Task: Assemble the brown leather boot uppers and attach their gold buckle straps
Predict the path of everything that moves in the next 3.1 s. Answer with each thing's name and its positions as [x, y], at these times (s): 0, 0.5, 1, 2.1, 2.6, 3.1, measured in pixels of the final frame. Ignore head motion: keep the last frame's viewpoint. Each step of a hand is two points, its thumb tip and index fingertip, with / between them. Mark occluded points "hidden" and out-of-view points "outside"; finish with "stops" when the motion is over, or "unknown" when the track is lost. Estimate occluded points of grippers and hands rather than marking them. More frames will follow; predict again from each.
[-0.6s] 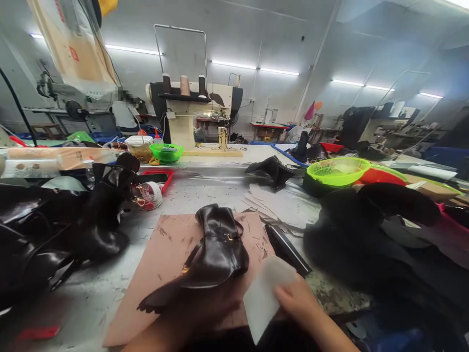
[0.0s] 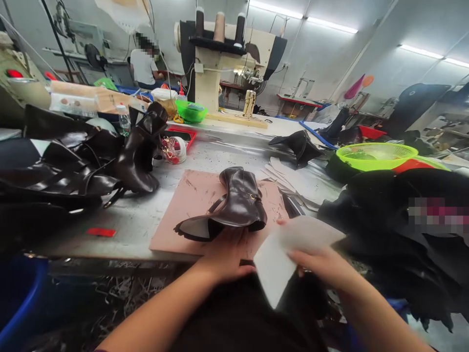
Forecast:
brown leather boot upper with gold buckle straps: [234, 207] [241, 200] [244, 200] [244, 199] [258, 196] [284, 195]
white stiffener sheet: [287, 252] [251, 218] [252, 219] hidden hidden hidden
left hand: [254, 269]/[251, 231] [258, 270]/[251, 232] [255, 268]/[248, 236] [275, 254]/[265, 221] [279, 251]/[268, 217] [271, 226]/[273, 223]
right hand: [282, 251]/[269, 233] [265, 212]/[258, 193] [264, 211]/[259, 193] unknown

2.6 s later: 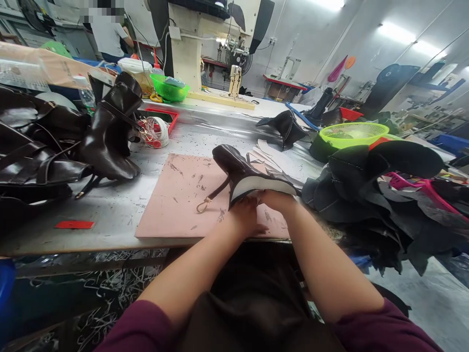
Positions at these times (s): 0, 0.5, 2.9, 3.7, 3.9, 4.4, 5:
brown leather boot upper with gold buckle straps: [245, 177] [270, 175] [215, 165] [242, 177] [256, 184] [253, 210] [261, 205]
left hand: [266, 227]/[256, 197] [258, 205]/[260, 203] [249, 179]/[245, 179] [278, 194]/[281, 176] [295, 255]/[294, 214] [209, 222]/[218, 208] [212, 229]/[216, 230]

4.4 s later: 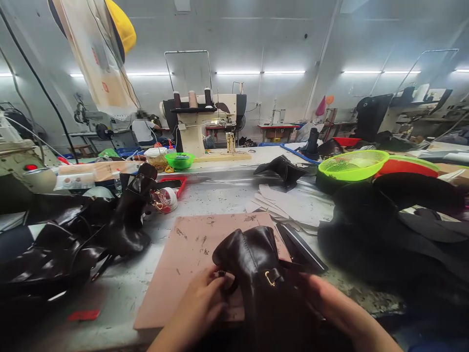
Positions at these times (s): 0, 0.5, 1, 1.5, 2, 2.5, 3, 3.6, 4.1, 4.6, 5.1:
brown leather boot upper with gold buckle straps: [260, 284] [257, 287] [253, 278] [250, 271] [245, 265] [259, 296] [258, 290] [252, 297] [252, 302] [259, 299] [263, 296]
left hand: [216, 302]/[226, 281] [210, 322]/[217, 321] [239, 315]/[237, 316] [247, 298]/[241, 308] [254, 312]/[257, 303] [249, 278]/[265, 268] [252, 267]/[253, 256] [253, 269]/[249, 258] [252, 271]/[249, 258] [255, 278]/[258, 266] [251, 278]/[259, 268]
right hand: [321, 287]/[285, 262] [376, 239]/[339, 235] [267, 302]/[257, 301] [266, 298]/[246, 285] [261, 327]/[239, 321] [268, 269]/[266, 249] [291, 261]/[288, 242] [266, 294]/[266, 296] [265, 279]/[262, 291] [275, 275]/[270, 273] [277, 269]/[276, 267]

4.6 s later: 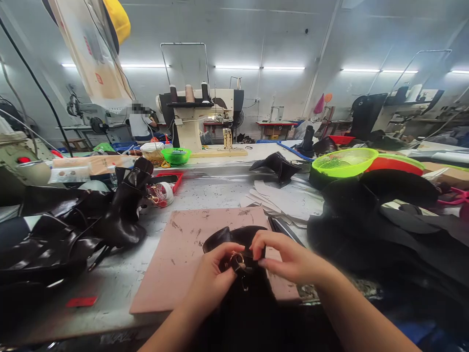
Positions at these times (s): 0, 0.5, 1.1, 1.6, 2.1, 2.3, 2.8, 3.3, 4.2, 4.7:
left hand: [243, 265]/[246, 254] [239, 265]/[247, 257] [241, 267]/[244, 264] [244, 267]/[244, 262] [246, 266]/[243, 264] [244, 270]/[247, 266] [245, 264]/[247, 256] [253, 269]/[247, 254] [249, 265]/[243, 258] [253, 263]/[253, 253]
right hand: [261, 262]/[257, 260] [263, 256]/[262, 254] [268, 248]/[265, 249] [256, 251]/[252, 257] [255, 250]/[260, 265] [258, 257]/[257, 265] [254, 257]/[258, 256] [251, 268]/[254, 255] [253, 260]/[252, 260] [252, 249]/[254, 249]

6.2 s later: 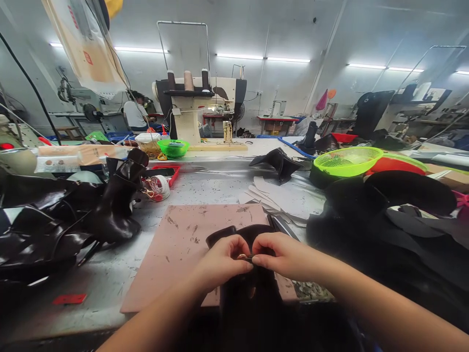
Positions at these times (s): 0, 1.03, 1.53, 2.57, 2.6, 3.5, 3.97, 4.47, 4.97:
brown leather boot upper with gold buckle straps: [249, 281] [255, 274] [257, 271] [230, 179] [227, 194] [239, 249] [239, 260] [236, 260] [236, 263]
narrow dark leather strip: hidden hidden hidden hidden hidden [228, 274] [210, 279] [206, 276] [172, 232]
left hand: [253, 268]/[248, 257] [243, 297]/[243, 303] [253, 281]/[250, 281] [204, 205]/[200, 205] [208, 228]/[207, 234] [210, 276]/[211, 268] [244, 278]/[240, 290] [233, 264]/[228, 277] [137, 243]/[123, 249]
right hand: [256, 259]/[257, 264] [260, 254]/[260, 260] [253, 257]/[259, 263] [287, 220]/[282, 218] [284, 218]/[280, 217] [260, 281]/[261, 285] [251, 288]/[246, 293] [247, 278]/[255, 285] [267, 262]/[253, 264]

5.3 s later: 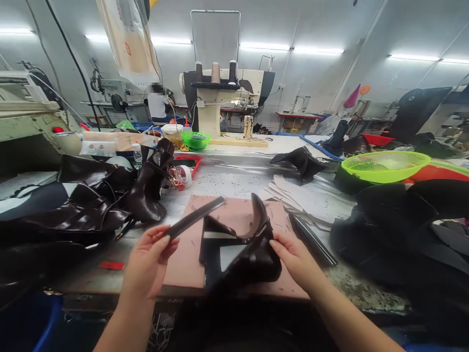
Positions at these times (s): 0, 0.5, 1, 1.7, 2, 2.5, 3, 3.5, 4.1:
brown leather boot upper with gold buckle straps: [245, 254] [237, 259] [244, 244] [243, 248] [244, 248] [237, 251] [240, 254] [239, 252] [254, 242]
narrow dark leather strip: [194, 217] [181, 254] [207, 276] [209, 280] [210, 280] [216, 285] [228, 283] [239, 276] [264, 259]
left hand: [171, 236]/[165, 228] [156, 270]/[150, 263] [200, 279]/[201, 268] [201, 300]/[212, 272] [211, 289]/[212, 271] [214, 300]/[218, 285] [218, 309]/[229, 301] [234, 300]/[241, 298] [259, 284]/[254, 281]
right hand: [270, 241]/[259, 239] [268, 249]/[247, 239] [217, 287]/[217, 285] [220, 279]/[223, 285] [221, 280]/[224, 285] [227, 281]/[236, 283] [242, 280]/[246, 287] [255, 272]/[255, 278] [273, 259]/[272, 251]

